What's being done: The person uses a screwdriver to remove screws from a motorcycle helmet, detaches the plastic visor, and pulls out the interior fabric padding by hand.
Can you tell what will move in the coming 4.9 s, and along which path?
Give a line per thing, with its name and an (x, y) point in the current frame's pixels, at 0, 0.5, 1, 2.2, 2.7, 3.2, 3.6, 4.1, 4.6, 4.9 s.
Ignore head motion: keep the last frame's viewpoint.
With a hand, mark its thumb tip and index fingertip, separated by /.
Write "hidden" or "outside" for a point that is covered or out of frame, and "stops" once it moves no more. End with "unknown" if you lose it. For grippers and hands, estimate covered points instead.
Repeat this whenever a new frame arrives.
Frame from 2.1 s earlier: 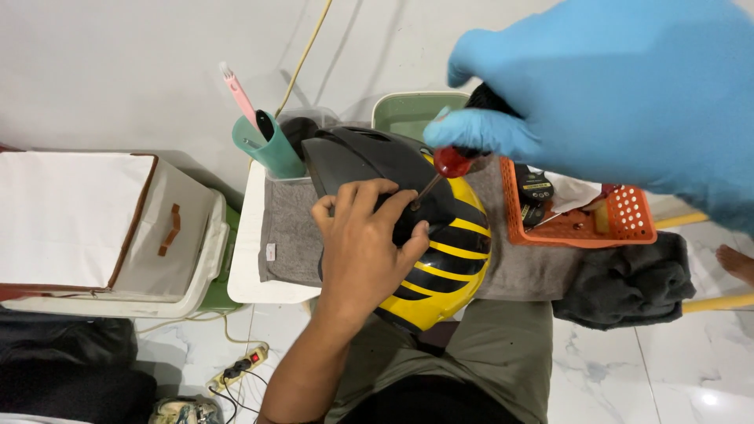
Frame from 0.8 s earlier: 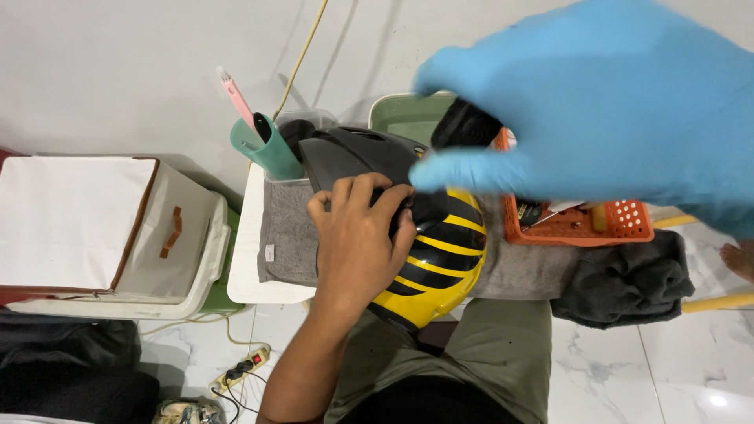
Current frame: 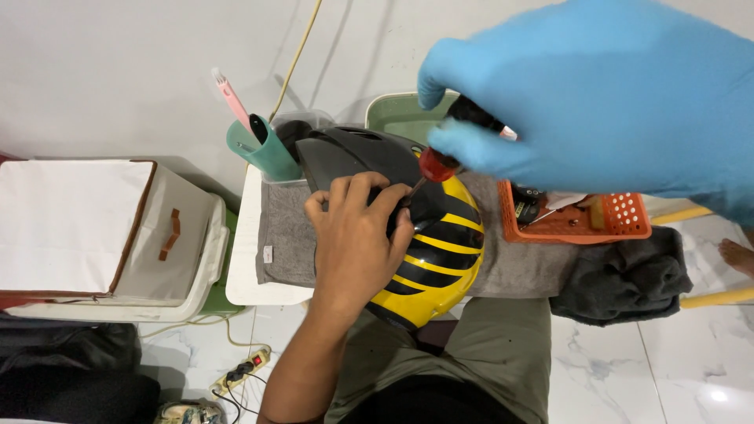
yellow helmet with black stripes: (416, 239) (416, 239) (417, 239) (412, 235) (407, 249) (407, 245) (406, 244) (413, 250) (411, 263) (403, 259)
red and black screwdriver: (439, 163) (434, 166) (436, 171) hidden hidden (439, 152) (441, 152) (534, 141) (656, 184) (554, 279)
left hand: (402, 209)/(407, 189) (402, 208)/(406, 190) (403, 208)/(406, 188) (400, 197)/(397, 191) (404, 205)/(396, 195) (408, 197)/(396, 190) (412, 194)/(397, 190) (428, 201)/(417, 200) (415, 247)/(410, 241) (401, 398)/(408, 380)
right hand: (446, 143)/(480, 115) (453, 173)/(453, 112) (415, 156)/(489, 124) unknown

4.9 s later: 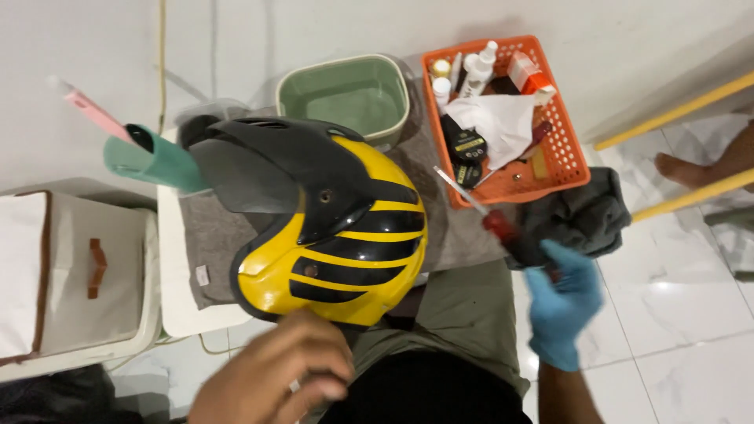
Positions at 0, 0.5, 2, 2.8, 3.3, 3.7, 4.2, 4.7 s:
yellow helmet with black stripes: (333, 236) (333, 236) (333, 236) (333, 236) (328, 242) (331, 245) (344, 256) (335, 275)
red and black screwdriver: (497, 224) (438, 209) (430, 202) stops
black plastic helmet peak: (300, 163) (300, 163) (300, 163) (300, 163) (276, 150) (278, 156) (292, 141) (305, 217)
tinted clear visor: (239, 180) (239, 180) (239, 180) (239, 180) (238, 181) (240, 191) (254, 195) (259, 239)
small metal screw: hidden hidden (485, 303) (497, 193) stops
left hand: (343, 391)/(350, 369) (484, 368)/(486, 365) (497, 309)/(482, 280) (217, 217)/(190, 230) (280, 252)/(245, 178) (274, 212)/(248, 171) (304, 224)/(275, 186) (303, 281)/(269, 227)
right hand: (536, 267)/(553, 242) (436, 243)/(456, 231) (506, 309)/(493, 293) (494, 181)/(518, 184) (251, 179)/(282, 102) (264, 194)/(289, 130) (265, 165)/(283, 93) (266, 230)/(280, 149)

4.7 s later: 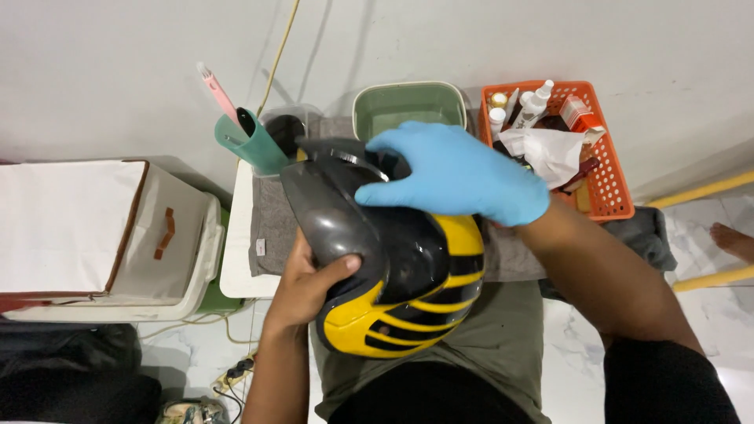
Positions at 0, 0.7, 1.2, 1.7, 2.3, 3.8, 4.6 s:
yellow helmet with black stripes: (395, 259) (395, 278) (395, 288) (384, 292) (377, 292) (355, 296) (372, 289)
black plastic helmet peak: (377, 206) (378, 228) (381, 221) (368, 241) (364, 242) (442, 166) (604, 154)
tinted clear visor: (328, 224) (322, 248) (324, 253) (307, 260) (301, 262) (318, 240) (314, 242)
left hand: (361, 265)/(339, 215) (346, 296)/(330, 237) (348, 314)/(337, 249) (324, 321)/(320, 262) (321, 317)/(316, 258) (303, 290)/(293, 238) (297, 293)/(282, 241)
right hand: (354, 204)/(368, 147) (429, 238)/(419, 183) (430, 228)/(408, 170) (422, 196)/(407, 158) (431, 213)/(421, 214) (554, 125)/(537, 127) (729, 162)/(732, 203)

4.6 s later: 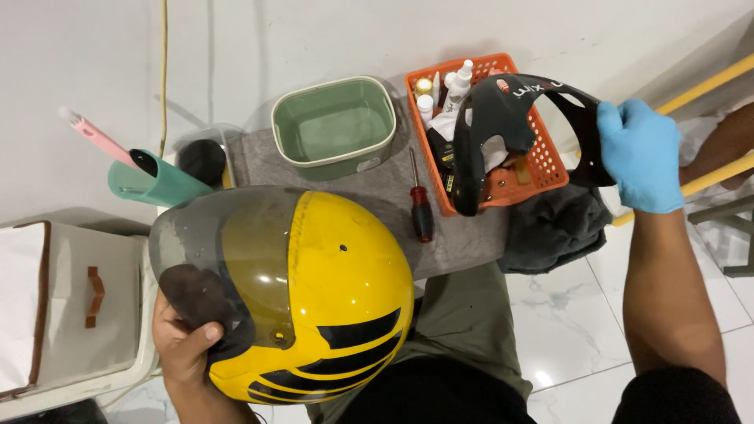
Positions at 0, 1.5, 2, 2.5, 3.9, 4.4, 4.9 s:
yellow helmet with black stripes: (306, 297) (311, 295) (309, 293) (310, 293) (289, 307) (280, 285) (286, 271)
black plastic helmet peak: (507, 112) (474, 132) (473, 134) (455, 149) stops
tinted clear visor: (226, 265) (237, 263) (235, 261) (235, 262) (278, 258) (401, 203) (593, 118)
left hand: (218, 324)/(193, 271) (228, 324)/(201, 268) (227, 324)/(199, 267) (229, 325)/(202, 272) (249, 374)/(211, 259) (230, 317)/(195, 264) (235, 300)/(186, 238)
right hand: (611, 102)/(621, 139) (543, 120)/(573, 123) (536, 132)/(569, 141) (520, 190)/(550, 135) (164, 209)/(178, 205) unknown

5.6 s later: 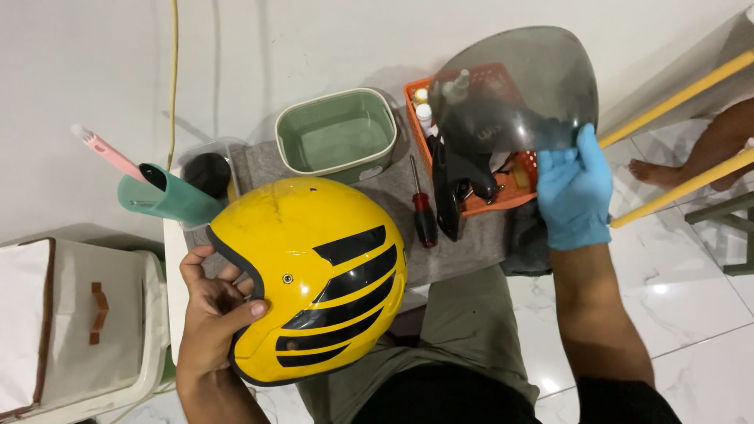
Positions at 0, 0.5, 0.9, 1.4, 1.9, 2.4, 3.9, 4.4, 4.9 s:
yellow helmet with black stripes: (312, 278) (308, 282) (308, 287) (313, 282) (309, 277) (262, 276) (263, 257) (242, 267) (249, 258)
tinted clear visor: (516, 92) (468, 71) (459, 90) (453, 101) stops
left hand: (261, 301)/(221, 246) (259, 304)/(220, 250) (261, 308)/(217, 256) (264, 306)/(227, 259) (274, 302)/(260, 243) (303, 313)/(242, 264) (195, 373)/(121, 315) (238, 352)/(125, 317) (249, 346)/(141, 314)
right hand: (587, 126)/(571, 105) (528, 70)/(514, 65) (511, 75)/(500, 70) (547, 97)/(506, 108) (429, 264)/(411, 233) (375, 320)/(368, 247) (334, 267)/(336, 214) (261, 347)/(247, 311) (210, 329)/(203, 319)

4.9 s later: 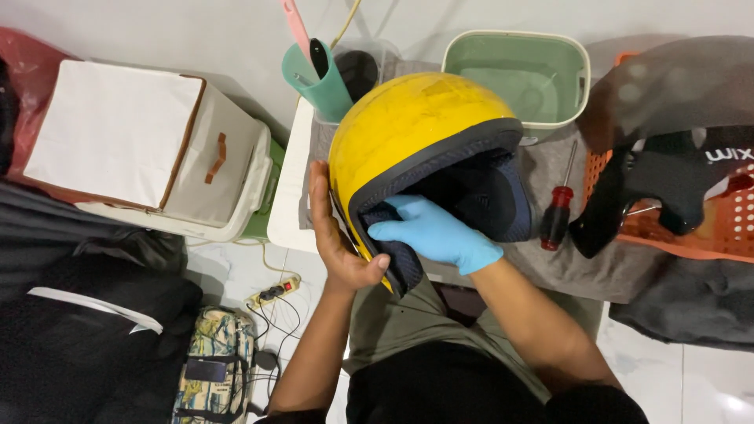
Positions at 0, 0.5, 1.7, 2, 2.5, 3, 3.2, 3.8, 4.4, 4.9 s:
yellow helmet with black stripes: (424, 171) (433, 166) (427, 163) (433, 163) (436, 159) (437, 160) (433, 161) (420, 166) (423, 168) (431, 170)
left hand: (395, 255)/(315, 178) (387, 203)/(350, 144) (370, 181)/(341, 135) (380, 185)/(350, 133) (383, 183)/(351, 133) (380, 181)/(352, 133) (375, 184)/(348, 135) (350, 193)/(322, 144) (362, 193)/(330, 143) (376, 200)/(344, 148)
right hand: (360, 220)/(351, 208) (371, 213)/(367, 222) (382, 219)/(380, 223) (373, 204)/(375, 211) (382, 210)/(377, 213) (390, 219)/(397, 226) (387, 223)/(396, 229) (380, 222)/(375, 202) (385, 224)/(374, 206) (377, 250)/(370, 224)

